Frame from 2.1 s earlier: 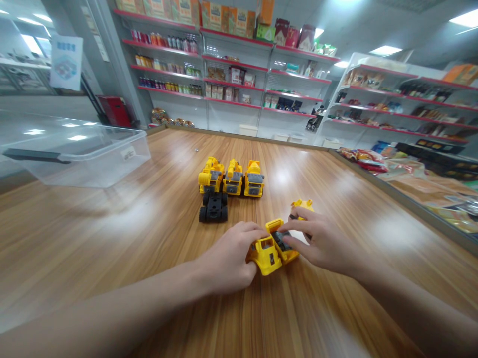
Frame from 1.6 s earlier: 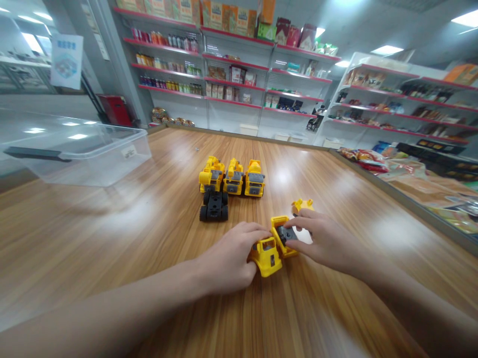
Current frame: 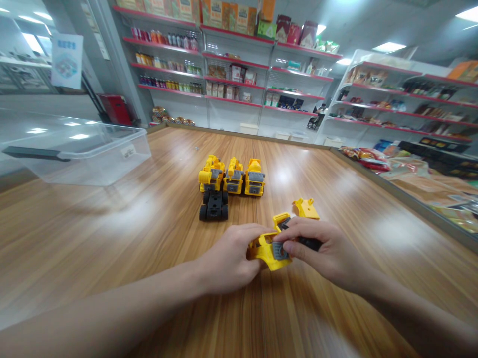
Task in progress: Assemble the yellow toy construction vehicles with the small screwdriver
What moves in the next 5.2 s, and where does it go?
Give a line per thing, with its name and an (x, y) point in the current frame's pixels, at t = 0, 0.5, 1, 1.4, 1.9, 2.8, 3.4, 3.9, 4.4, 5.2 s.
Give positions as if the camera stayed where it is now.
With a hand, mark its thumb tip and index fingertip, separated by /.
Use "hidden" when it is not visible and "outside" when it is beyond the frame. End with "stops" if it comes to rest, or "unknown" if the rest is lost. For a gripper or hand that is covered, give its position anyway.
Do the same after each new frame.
yellow toy truck cab: (269, 252) (271, 248) (271, 250) (271, 250) (268, 242) (250, 215) (252, 216) (256, 222) (251, 214) (268, 240)
small black screwdriver: (309, 243) (319, 229) (319, 231) (319, 233) (319, 235) hidden hidden (286, 262) (294, 254) (311, 238)
gray toy front grille: (280, 251) (278, 248) (276, 252) (277, 252) (275, 242) (256, 212) (258, 214) (261, 220) (256, 212) (273, 240)
small gray screw: hidden hidden hidden hidden hidden hidden (256, 243) hidden hidden (277, 238)
left hand: (261, 261)/(283, 246) (260, 256)/(287, 233) (263, 255)/(285, 231) (266, 257)/(285, 227) (267, 255)/(288, 234) (258, 222)/(259, 209) (264, 224)/(263, 216) (265, 233)/(268, 223) (257, 223)/(258, 203) (280, 252)/(289, 233)
right hand: (286, 245)/(276, 244) (297, 224)/(283, 217) (292, 235)/(281, 230) (292, 233)/(289, 236) (294, 228)/(291, 230) unknown

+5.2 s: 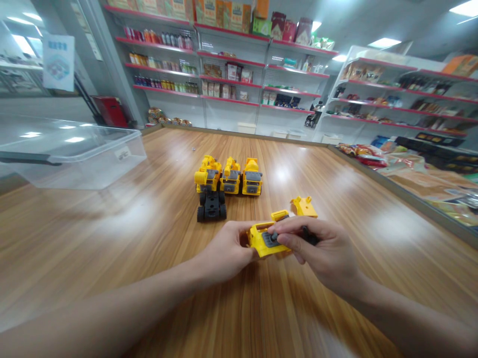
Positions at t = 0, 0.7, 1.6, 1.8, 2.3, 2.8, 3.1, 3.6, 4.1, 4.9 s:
yellow toy truck cab: (265, 240) (263, 237) (263, 237) (261, 238) (256, 237) (256, 244) (257, 248) (256, 249) (258, 250) (261, 251)
small black screwdriver: (308, 237) (311, 237) (305, 243) (302, 243) (283, 243) (283, 250) (282, 254) (281, 259) (285, 261) (290, 257)
gray toy front grille: (270, 240) (270, 237) (270, 236) (270, 237) (263, 239) (264, 247) (265, 251) (264, 254) stops
small gray screw: (274, 238) (272, 237) (273, 237) (274, 237) (267, 236) (268, 243) (268, 247) hidden hidden hidden
left hand: (277, 252)/(286, 232) (254, 244)/(276, 217) (255, 245)/(278, 226) (248, 245)/(271, 219) (237, 243)/(260, 215) (239, 249)/(264, 223) (240, 252)/(264, 226) (243, 254)/(265, 229) (244, 254)/(265, 230) (248, 251)/(262, 233)
right hand: (281, 237)/(277, 233) (290, 235)/(284, 233) (287, 241)/(281, 240) (285, 241)/(278, 242) (278, 242)/(273, 247) (277, 250)/(280, 265) (277, 256)/(278, 265) (274, 259)/(277, 270) (274, 261)/(281, 270) (276, 254)/(284, 278)

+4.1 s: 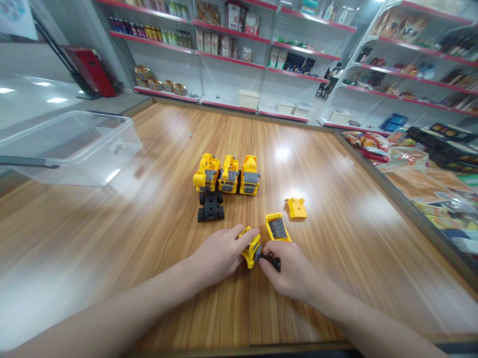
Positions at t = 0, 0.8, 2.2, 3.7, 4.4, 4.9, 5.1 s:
small black screwdriver: (272, 261) (277, 259) (275, 263) (278, 274) (278, 263) (278, 256) (287, 239)
right hand: (263, 259)/(268, 268) (265, 256)/(269, 275) (267, 263)/(266, 267) (263, 255)/(266, 272) (261, 263)/(267, 281) (263, 254)/(272, 268) (275, 237)/(280, 246)

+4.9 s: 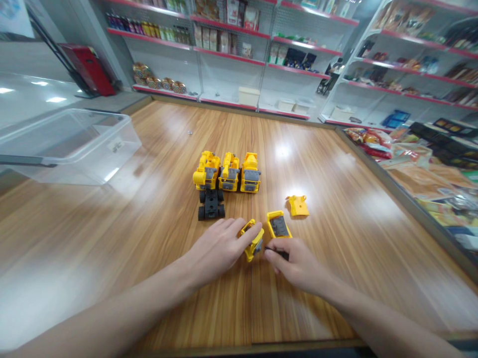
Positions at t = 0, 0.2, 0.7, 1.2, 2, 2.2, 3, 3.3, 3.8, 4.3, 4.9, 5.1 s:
yellow toy truck cab: (253, 242) (252, 246) (251, 252) (255, 251) (258, 254) (259, 262) (251, 245) (250, 248) (251, 250) (250, 247) stops
small black screwdriver: (280, 255) (289, 237) (293, 223) (299, 230) (293, 250) (295, 257) (289, 252) (288, 252) (287, 253) (285, 251) stops
gray toy front grille: (258, 248) (255, 251) (257, 259) (267, 252) hidden hidden hidden hidden hidden hidden hidden hidden
gray toy cab roof: (279, 226) (279, 226) (278, 225) (280, 222) (270, 243) (273, 249) (266, 247) (265, 248) (263, 250) (261, 248) (263, 246) (262, 244)
left hand: (241, 240)/(259, 226) (232, 244)/(261, 227) (239, 255)/(261, 226) (254, 263)/(262, 243) (266, 272)/(266, 245) (268, 281)/(266, 256) (263, 260)/(256, 245) (265, 269)/(258, 246) (266, 273)/(261, 242) (266, 270)/(257, 242) (267, 269)/(258, 243) (267, 264)/(261, 243)
right hand: (265, 253)/(273, 267) (277, 235)/(281, 244) (284, 223)/(290, 229) (285, 225)/(285, 224) (280, 255)/(270, 243) (277, 265)/(274, 252) (271, 264)/(268, 241) (269, 265)/(266, 239) (268, 267)/(264, 241) (266, 265)/(265, 240) (266, 263)/(267, 243) (266, 260)/(267, 243)

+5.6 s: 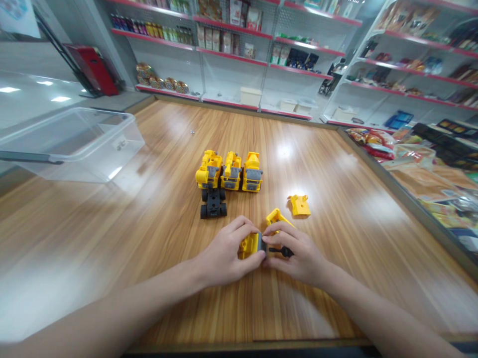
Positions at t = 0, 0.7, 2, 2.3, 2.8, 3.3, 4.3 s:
small black screwdriver: (283, 252) (287, 230) (283, 232) (286, 230) (286, 256) (282, 253) (280, 251)
gray toy cab roof: (261, 244) (262, 257) (248, 254) (258, 250) (253, 256) stops
yellow toy dump bed: (279, 220) (279, 230) (275, 233) (275, 232) (276, 228) stops
left hand: (263, 254)/(265, 241) (256, 262)/(269, 234) (250, 257)/(258, 235) (256, 254)/(259, 234) (254, 254)/(260, 238) (255, 254)/(262, 236) (261, 253)/(262, 234)
right hand: (267, 264)/(265, 245) (282, 230)/(276, 225) (277, 232)/(275, 231) (279, 229)/(277, 228) (278, 259)/(271, 253) (274, 256)/(270, 253) (276, 252)/(270, 250)

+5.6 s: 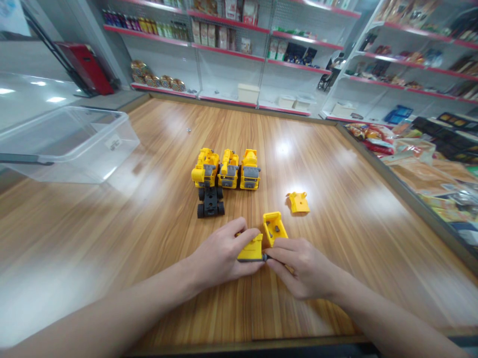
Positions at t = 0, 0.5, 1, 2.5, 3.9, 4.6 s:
yellow toy truck cab: (251, 249) (252, 248) (251, 248) (252, 250) (260, 229) (269, 227)
small black screwdriver: (278, 261) (282, 258) (280, 257) (276, 257) (285, 251) (294, 240)
left hand: (260, 260)/(260, 238) (259, 259)/(260, 237) (260, 258)/(259, 237) (258, 262)/(260, 241) (252, 247)/(259, 239) (248, 253)/(267, 240)
right hand: (273, 262)/(266, 264) (273, 261)/(270, 261) (272, 262)/(269, 261) (270, 261)/(268, 263) (271, 249)/(277, 260) (280, 235)/(278, 238)

